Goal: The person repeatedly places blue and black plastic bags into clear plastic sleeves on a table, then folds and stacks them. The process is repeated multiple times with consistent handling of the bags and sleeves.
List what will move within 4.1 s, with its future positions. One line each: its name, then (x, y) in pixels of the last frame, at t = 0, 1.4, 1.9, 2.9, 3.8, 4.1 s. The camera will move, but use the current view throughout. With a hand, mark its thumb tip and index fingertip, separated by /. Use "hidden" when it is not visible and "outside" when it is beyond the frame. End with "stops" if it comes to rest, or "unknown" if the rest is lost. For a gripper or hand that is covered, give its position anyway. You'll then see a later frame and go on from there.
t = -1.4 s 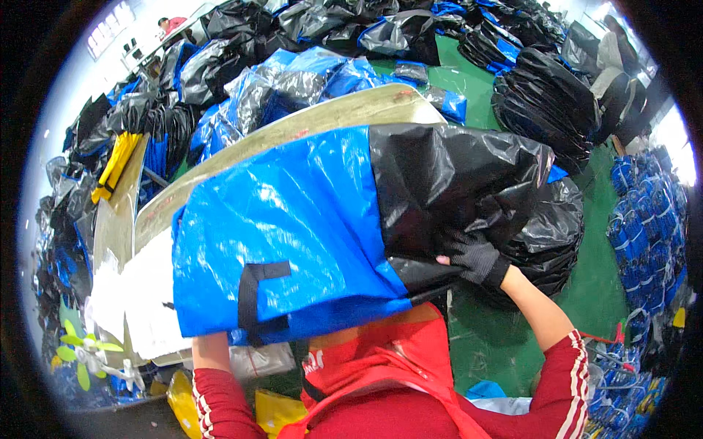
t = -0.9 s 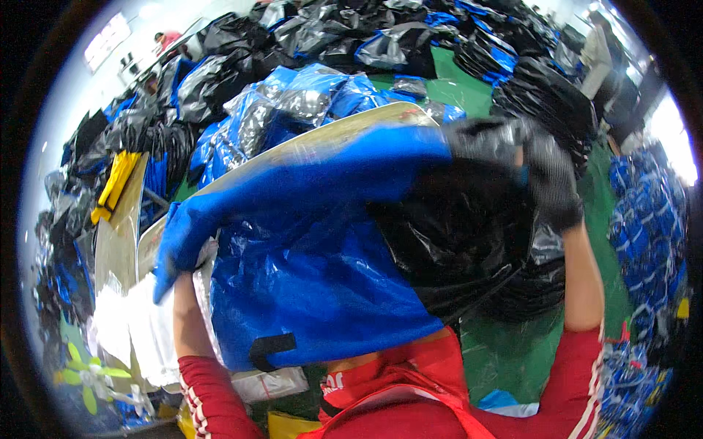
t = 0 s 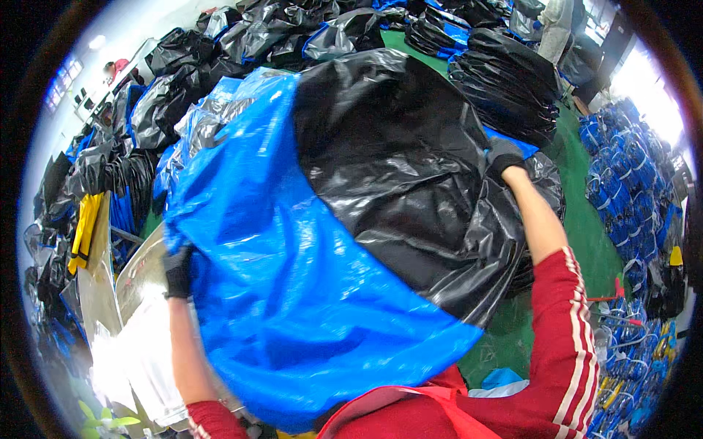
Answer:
blue and black plastic bag: (335, 230) (334, 274) (289, 269) (319, 290) (332, 280) (338, 277)
left hand: (186, 249)/(185, 246) (333, 290)/(330, 256) (341, 293)/(339, 255) (249, 319)/(235, 302) (289, 342)/(284, 306) (310, 294)/(303, 258)
right hand: (483, 147)/(493, 136) (413, 257)/(397, 210) (286, 78)/(272, 51) (420, 302)/(392, 305) (397, 238)/(381, 194) (384, 228)/(380, 194)

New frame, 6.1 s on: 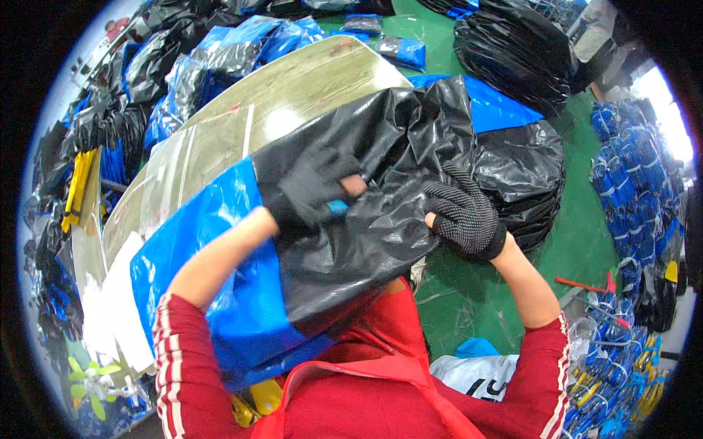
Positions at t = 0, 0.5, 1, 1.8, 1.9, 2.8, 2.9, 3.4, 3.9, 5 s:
blue and black plastic bag: (302, 236) (315, 235) (284, 246) (288, 233) (301, 229) (311, 219) (284, 231) (244, 252) (250, 256) (256, 256)
left hand: (356, 219)/(370, 188) (308, 246)/(311, 221) (181, 363)/(172, 355) (168, 271)/(163, 251) (241, 258)/(240, 223) (383, 212)/(361, 163) (373, 201)/(358, 168) (276, 264)/(275, 239) (288, 239)/(278, 203) (160, 299)/(170, 290)
right hand: (433, 219)/(433, 208) (384, 161)/(394, 154) (388, 151)/(403, 146) (381, 157)/(399, 147) (378, 158)/(398, 148) (435, 155)/(446, 141) (358, 203)/(361, 170) (287, 262)/(275, 224) (313, 227)/(324, 184) (224, 253)/(220, 225)

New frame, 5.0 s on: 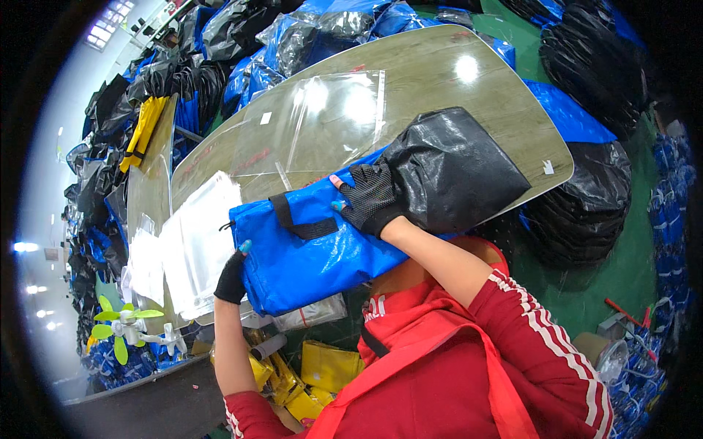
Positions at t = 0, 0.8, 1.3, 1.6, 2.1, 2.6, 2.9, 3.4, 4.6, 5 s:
blue and black plastic bag: (368, 214) (436, 181) (444, 181) (451, 206) (487, 176) (510, 222) (510, 226) (418, 266) (425, 270) (432, 270)
clear plastic sleeve: (316, 121) (316, 121) (316, 121) (316, 121) (322, 116) (383, 173) (377, 175) (369, 175) (415, 190) (425, 178)
left hand: (245, 244)/(253, 237) (473, 171)/(472, 148) (437, 151)/(443, 119) (432, 160)/(437, 142) (377, 136)/(364, 129) (408, 209)/(400, 203) (405, 194)/(397, 191) (387, 226)/(386, 220) (390, 253)/(372, 234) (358, 242)/(356, 236)
right hand: (337, 205)/(337, 176) (397, 243)/(381, 231) (459, 200)/(476, 152) (501, 210)/(491, 201) (530, 206)/(520, 186) (562, 226)/(547, 202) (559, 227)/(545, 204) (475, 169)/(464, 176) (467, 247)/(465, 232) (493, 225)/(500, 208)

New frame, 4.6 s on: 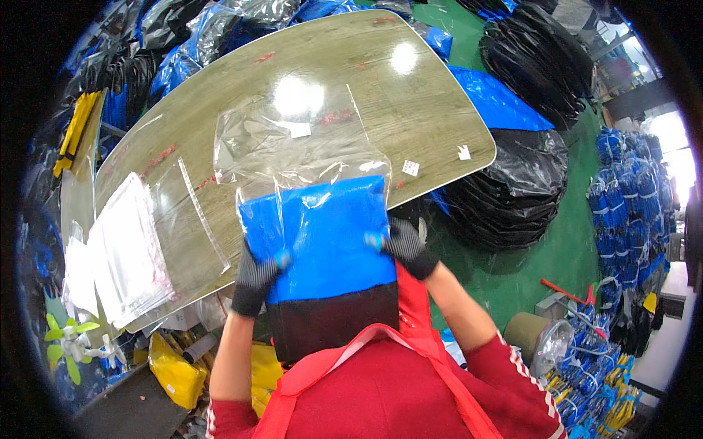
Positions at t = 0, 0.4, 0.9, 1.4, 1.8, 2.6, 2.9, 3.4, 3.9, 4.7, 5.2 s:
blue and black plastic bag: (324, 263) (333, 264) (335, 260) (340, 264) (341, 262) (351, 269) (347, 269) (354, 256) (345, 266) (321, 191) (325, 182)
clear plastic sleeve: (308, 181) (318, 170) (327, 215) (334, 203) (339, 220) (340, 238) (338, 252) (341, 245) (335, 250) (324, 185) (334, 189)
left hand: (285, 248)/(271, 228) (254, 238)/(255, 231) (306, 313)/(297, 283) (291, 244)/(285, 230) (306, 309)/(301, 287) (296, 284)/(301, 254) (318, 318)/(310, 292) (302, 302)/(295, 286) (280, 317)/(281, 307) (298, 272)/(295, 258) (330, 238)/(358, 172)
right hand: (367, 239)/(367, 222) (398, 214)/(408, 195) (397, 306)/(400, 274) (383, 254)/(384, 231) (392, 296)/(395, 279) (404, 254)/(395, 227) (400, 290)/(397, 263) (411, 272)/(404, 257) (400, 288)/(399, 274) (444, 270)/(416, 203) (383, 229)/(395, 186)

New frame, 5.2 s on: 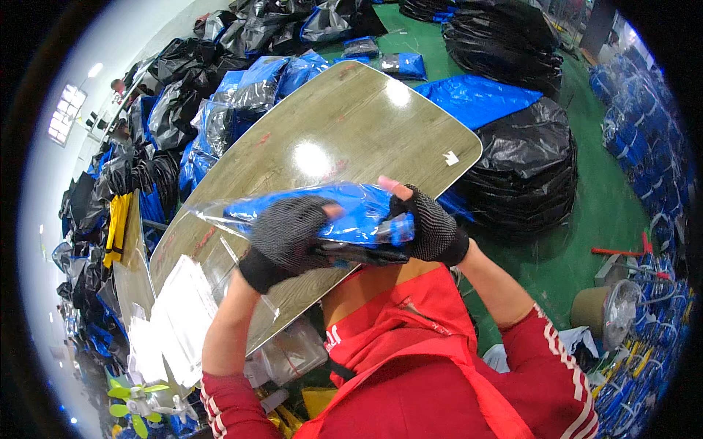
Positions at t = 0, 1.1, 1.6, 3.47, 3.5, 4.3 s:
blue and black plastic bag: (324, 223) (308, 174) (304, 183) (360, 269) (360, 269) (345, 266)
clear plastic sleeve: (313, 223) (308, 177) (304, 183) (352, 251) (352, 252) (339, 257)
left hand: (343, 266)/(342, 208) (284, 220)/(224, 191) (189, 219)/(212, 205) (248, 201)/(261, 197) (250, 202)/(261, 198) (231, 239)/(247, 231)
right hand: (385, 247)/(379, 208) (395, 128)/(412, 68) (366, 120)/(354, 101) (262, 195)/(262, 190) (264, 195)/(264, 190) (364, 150)/(349, 160)

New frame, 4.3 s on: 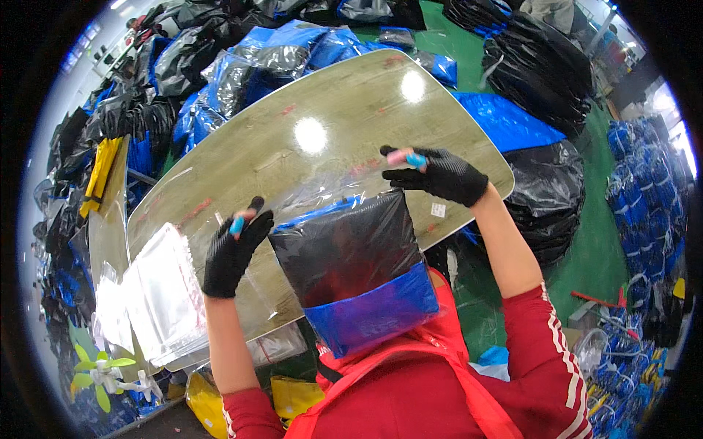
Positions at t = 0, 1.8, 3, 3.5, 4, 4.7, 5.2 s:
blue and black plastic bag: (354, 272) (436, 69) hidden hidden hidden hidden hidden
clear plastic sleeve: (349, 261) (436, 69) hidden hidden hidden hidden hidden
blue and black plastic bag: (527, 148) (525, 138) (354, 221) (345, 227) (333, 217) (348, 212) (366, 217)
left hand: (236, 225)/(255, 217) (302, 293)/(299, 286) (172, 316)/(161, 298) (171, 249)/(164, 243) (232, 241)/(233, 214) (435, 179)/(429, 144) (442, 185)/(444, 157)
right hand: (419, 163)/(395, 167) (527, 124)/(529, 124) (460, 194)/(475, 193) (490, 165)/(495, 158) (491, 127)/(495, 132) (448, 93)/(454, 87) (511, 232)/(516, 230)

